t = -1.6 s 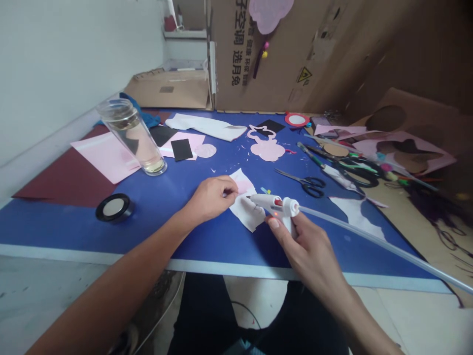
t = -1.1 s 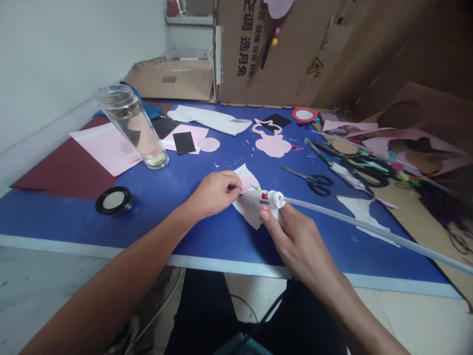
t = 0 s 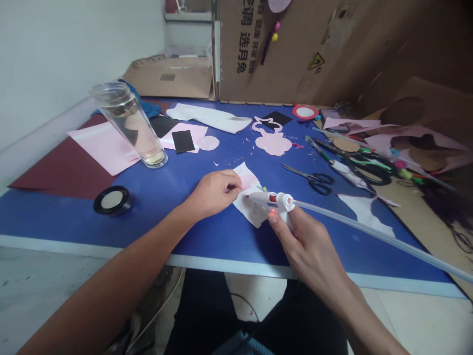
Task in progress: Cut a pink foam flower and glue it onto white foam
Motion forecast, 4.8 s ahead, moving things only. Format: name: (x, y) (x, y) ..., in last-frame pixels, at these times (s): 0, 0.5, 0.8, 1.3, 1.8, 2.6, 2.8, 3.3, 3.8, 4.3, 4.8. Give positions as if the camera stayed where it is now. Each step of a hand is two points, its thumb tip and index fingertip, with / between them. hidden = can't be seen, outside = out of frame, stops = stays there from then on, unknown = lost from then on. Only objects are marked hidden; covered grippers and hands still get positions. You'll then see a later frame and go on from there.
white hot glue gun: (273, 201) (276, 198) (274, 195) (276, 195) (279, 201) (316, 206) (320, 206) stops
left hand: (235, 190)/(241, 196) (234, 189)/(241, 195) (234, 189)/(242, 194) (235, 190)/(241, 197) (235, 191)/(242, 198) (231, 191)/(245, 196) (231, 192)/(245, 197) (230, 198)/(249, 198) (225, 193)/(250, 191) (229, 194)/(250, 195) (237, 176)/(241, 164)
right hand: (271, 214)/(287, 235) (273, 208)/(271, 212) (271, 205)/(268, 203) (273, 207)/(270, 201) (275, 211)/(272, 214) (312, 217)/(298, 227) (315, 217)/(300, 226) (317, 217)/(300, 225) stops

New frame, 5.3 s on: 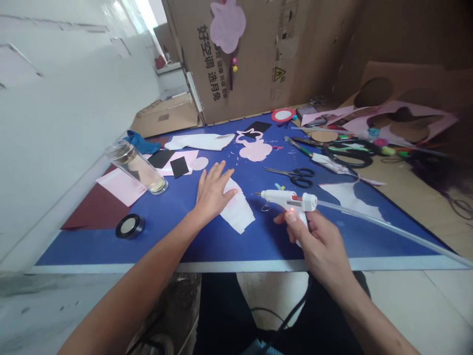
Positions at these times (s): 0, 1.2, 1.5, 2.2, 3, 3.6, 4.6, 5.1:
left hand: (233, 189)/(233, 171) (231, 199)/(226, 177) (224, 192)/(221, 173) (226, 224)/(240, 208) (219, 199)/(226, 180) (229, 187)/(226, 170) (229, 204)/(238, 187) (233, 214)/(243, 191)

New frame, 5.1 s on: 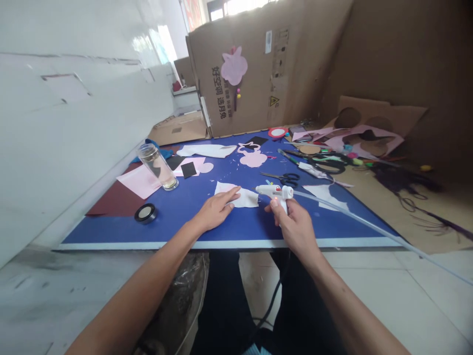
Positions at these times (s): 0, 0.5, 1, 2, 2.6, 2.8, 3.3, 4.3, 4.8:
left hand: (233, 205)/(241, 187) (235, 203)/(237, 190) (236, 201)/(238, 186) (240, 204)/(241, 189) (235, 201)/(237, 188) (235, 197)/(237, 185) (237, 198)/(239, 185) (227, 202)/(234, 191) (227, 202)/(232, 193)

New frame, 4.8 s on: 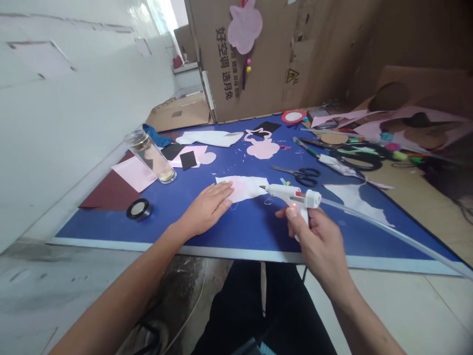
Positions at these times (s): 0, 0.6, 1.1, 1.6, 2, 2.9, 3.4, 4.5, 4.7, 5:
left hand: (230, 202)/(237, 190) (232, 201)/(235, 201) (228, 197)/(234, 198) (229, 196)/(234, 200) (229, 198)/(234, 201) (234, 198)/(238, 192) (243, 205)/(244, 188) (241, 193)/(243, 183) stops

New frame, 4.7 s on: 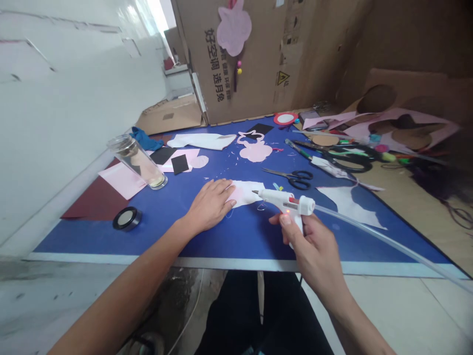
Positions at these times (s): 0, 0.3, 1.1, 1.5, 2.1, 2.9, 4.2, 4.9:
left hand: (234, 201)/(236, 189) (232, 201)/(236, 187) (240, 199)/(243, 185) (243, 205)/(246, 191) (223, 208)/(227, 191) (227, 215)/(232, 199) (225, 201)/(229, 206) (232, 205)/(238, 200)

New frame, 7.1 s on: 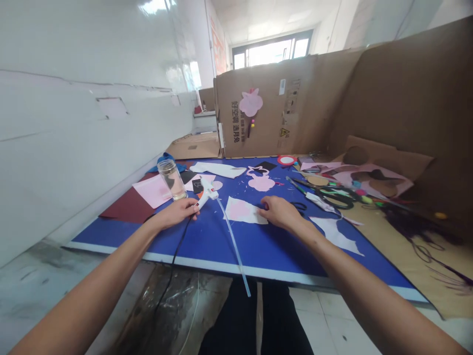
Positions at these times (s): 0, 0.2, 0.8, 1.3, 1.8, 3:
white hot glue gun: (207, 191) (210, 194) (205, 206) (197, 206) (192, 207) (192, 204)
small white foam sheet: (245, 211) (243, 210) (252, 205) (254, 203) (254, 203) (269, 177)
small pink foam circle: (239, 210) (239, 209) (247, 204) (250, 202) (249, 203) (266, 170)
left hand: (203, 208)/(199, 213) (205, 210)/(199, 215) (194, 215)/(193, 218) (183, 213)/(186, 216) (178, 214)/(183, 211) (261, 174)/(260, 172)
right hand: (260, 211)/(260, 206) (260, 212)/(260, 212) (266, 201)/(267, 205) (269, 200)/(270, 203) (269, 199)/(269, 202) (276, 183)/(282, 184)

